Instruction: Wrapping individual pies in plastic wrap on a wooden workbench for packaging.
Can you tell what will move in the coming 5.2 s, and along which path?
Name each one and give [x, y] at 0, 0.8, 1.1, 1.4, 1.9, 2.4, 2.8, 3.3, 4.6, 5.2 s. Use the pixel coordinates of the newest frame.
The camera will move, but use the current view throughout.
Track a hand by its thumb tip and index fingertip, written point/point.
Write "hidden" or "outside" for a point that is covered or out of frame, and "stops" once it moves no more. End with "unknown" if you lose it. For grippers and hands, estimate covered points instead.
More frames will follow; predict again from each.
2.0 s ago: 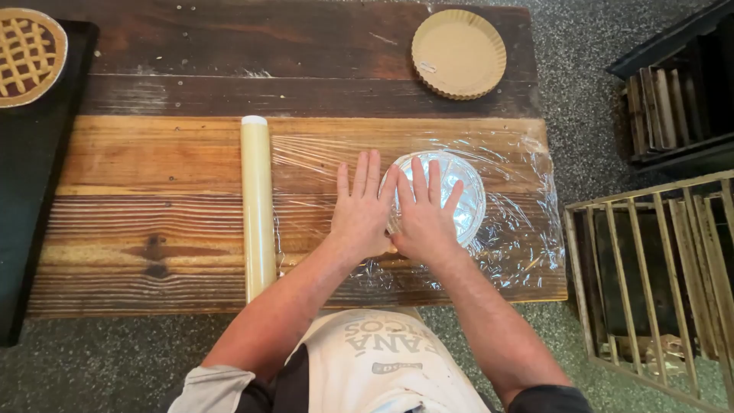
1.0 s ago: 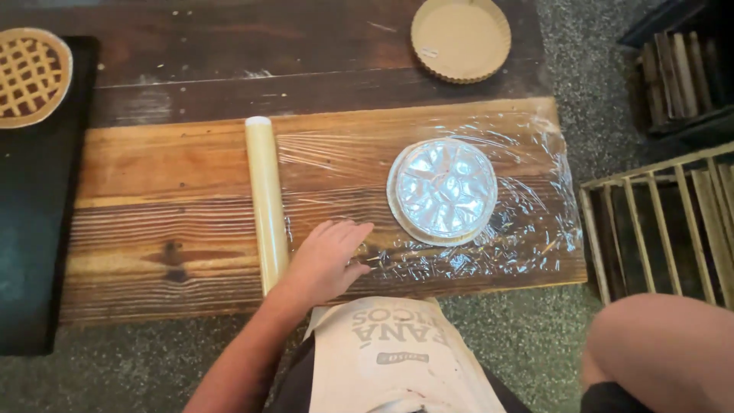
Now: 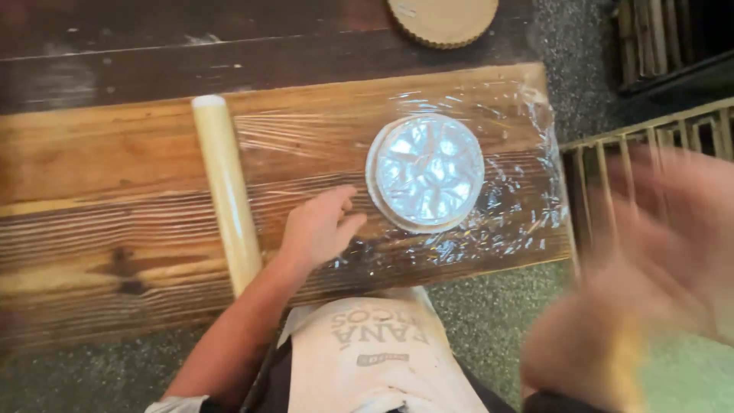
round aluminum foil pie tin: [428, 170] [372, 20] outside stops
roll of plastic wrap: [229, 201] [229, 201] [229, 201] [229, 201] [229, 201] [232, 207] [229, 208] [230, 204] [206, 194] [206, 196]
small razor blade: [411, 6] [411, 6] [411, 6] [413, 5] [416, 3] hidden hidden hidden [299, 91] [306, 96]
left hand: [361, 219]/[355, 193] [346, 82]/[332, 63] [341, 55]/[336, 25] [345, 120]/[330, 74] [314, 153]/[293, 122] [241, 166]/[204, 121] [244, 160]/[247, 123] [241, 161]/[244, 137] [239, 187]/[182, 134] [294, 143]/[312, 119]
right hand: [613, 280]/[656, 164] [474, 104]/[481, 80] [434, 25]/[435, 8] [405, 17]/[408, 5] [423, 10]/outside [365, 120]/[363, 112] [323, 132]/[328, 131] [316, 134]/[324, 139] [314, 104]/[306, 84] [218, 171]/[237, 124]

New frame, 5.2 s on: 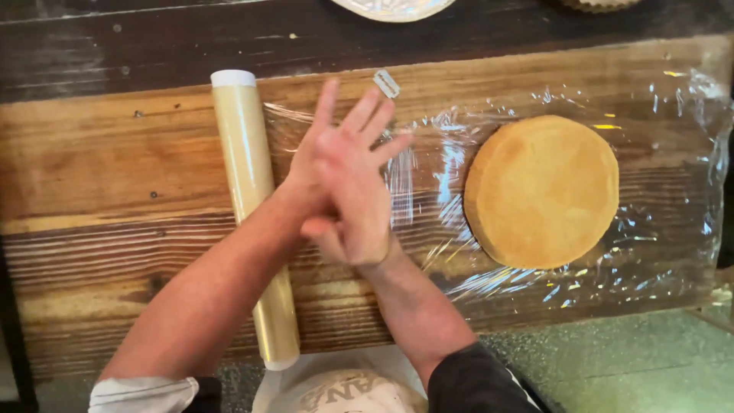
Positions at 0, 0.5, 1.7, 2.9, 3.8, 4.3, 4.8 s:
brown fluted paper pie liner: outside outside outside [541, 192] stops
sheet of clear plastic wrap: [550, 189] [550, 189] [550, 189] [550, 189] [599, 201] [586, 191] [621, 210]
left hand: [373, 153]/[400, 122] [359, 153]/[396, 110] [416, 215]/[410, 172] [406, 161]/[392, 88] [457, 141]/[460, 144] [542, 105]/[526, 102] [708, 62]/[726, 45]
right hand: [295, 231]/[322, 160] [589, 13]/[597, 6] outside [467, 334]/[477, 321] [549, 339]/[562, 349] [572, 286]/[564, 278] outside

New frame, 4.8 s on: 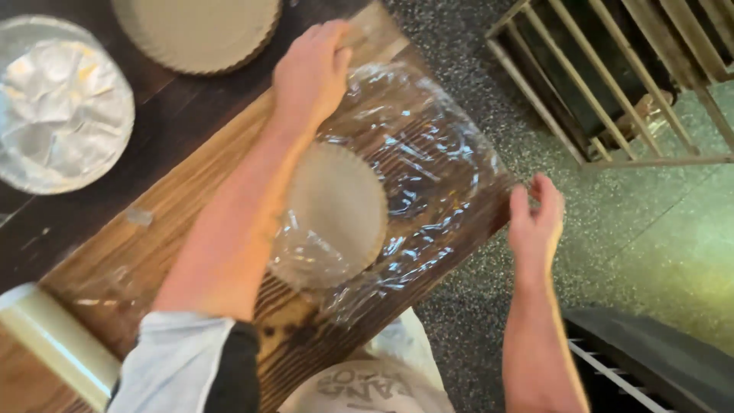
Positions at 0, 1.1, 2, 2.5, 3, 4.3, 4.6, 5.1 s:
sheet of clear plastic wrap: [384, 189] [324, 216] [325, 211] [326, 213] [314, 211] [329, 223] [320, 225] [330, 224]
left hand: [342, 52]/[346, 30] [267, 144]/[279, 142] [242, 164]/[241, 174] [230, 187]/[230, 189] [264, 218]/[266, 192] [237, 176]/[235, 177] [201, 165]/[196, 163] [274, 195]/[275, 193]
right hand: [520, 191]/[538, 176] [395, 304]/[394, 304] [349, 297]/[345, 299] [355, 347]/[342, 315] [302, 289]/[295, 272] [269, 230]/[257, 192] [273, 230]/[262, 190] [279, 224]/[266, 190]

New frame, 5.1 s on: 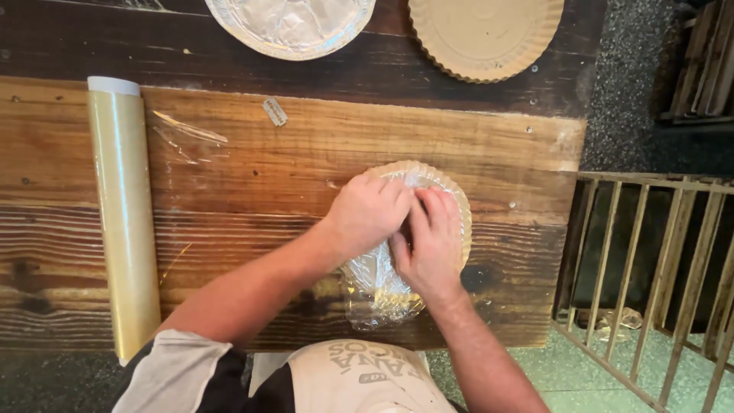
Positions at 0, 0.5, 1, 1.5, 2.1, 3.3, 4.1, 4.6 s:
lattice-topped pie: hidden hidden hidden hidden hidden [402, 246] outside outside
sheet of clear plastic wrap: [400, 241] [398, 251] [400, 243] [399, 251] [401, 234] [402, 246] outside outside
left hand: [404, 199]/[403, 197] [431, 229]/[433, 181] [405, 300]/[417, 210] [398, 304]/[416, 209] [388, 321]/[377, 275] [369, 221]/[339, 199] outside/[26, 47] outside
right hand: [388, 224]/[406, 192] [415, 236]/[400, 230] [405, 311]/[417, 309] [400, 327]/[394, 350] [419, 255]/[405, 244] [448, 282]/[470, 246] [329, 182]/[330, 148] [293, 192]/[298, 154]

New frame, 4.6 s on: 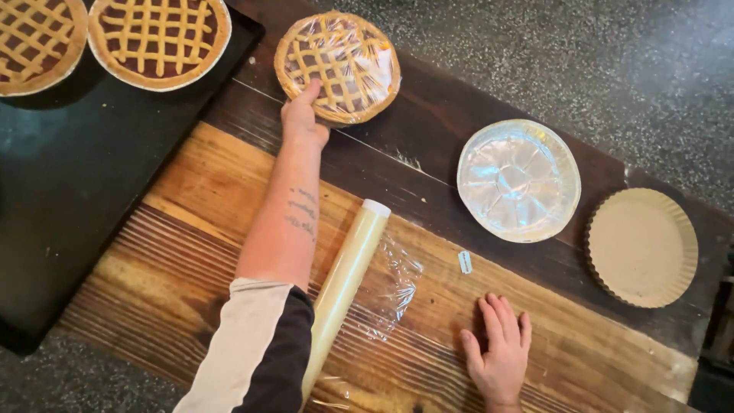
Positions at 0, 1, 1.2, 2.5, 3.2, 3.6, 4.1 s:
lattice-topped pie: [338, 68] [364, 71] stops
roll of plastic wrap: [339, 304] [325, 314] [311, 329] outside outside outside [457, 399]
sheet of clear plastic wrap: [338, 68] [364, 71] stops
left hand: [322, 80]/[315, 82] outside/[265, 400] outside/[271, 400] outside outside outside [422, 405]/[386, 366]
right hand: [465, 330]/[482, 302] [375, 231]/[373, 204] [375, 277]/[370, 222] [689, 383]/[691, 383] outside outside outside/[727, 386]

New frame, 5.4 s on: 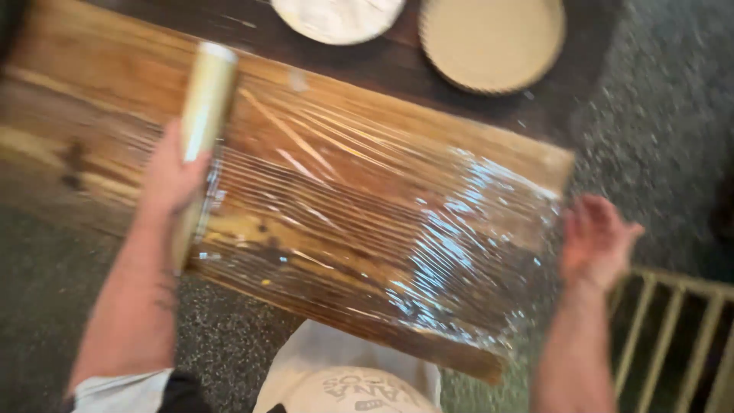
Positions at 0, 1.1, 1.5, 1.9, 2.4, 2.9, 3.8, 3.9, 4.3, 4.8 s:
roll of plastic wrap: [197, 155] [161, 140] stops
lattice-topped pie: hidden outside outside outside outside [25, 76] [362, 204] stops
round aluminum foil pie tin: hidden outside outside outside outside [296, 182] outside outside outside outside
left hand: [207, 153]/[191, 127] outside outside outside outside [175, 204]/[189, 204] [164, 128]/[149, 83] [164, 137]/[151, 95] [112, 125]/[106, 93] [112, 132]/[102, 102]
right hand: [638, 227]/[603, 203] outside outside outside outside [332, 171]/[353, 133] outside outside outside [426, 42]/[434, 42]

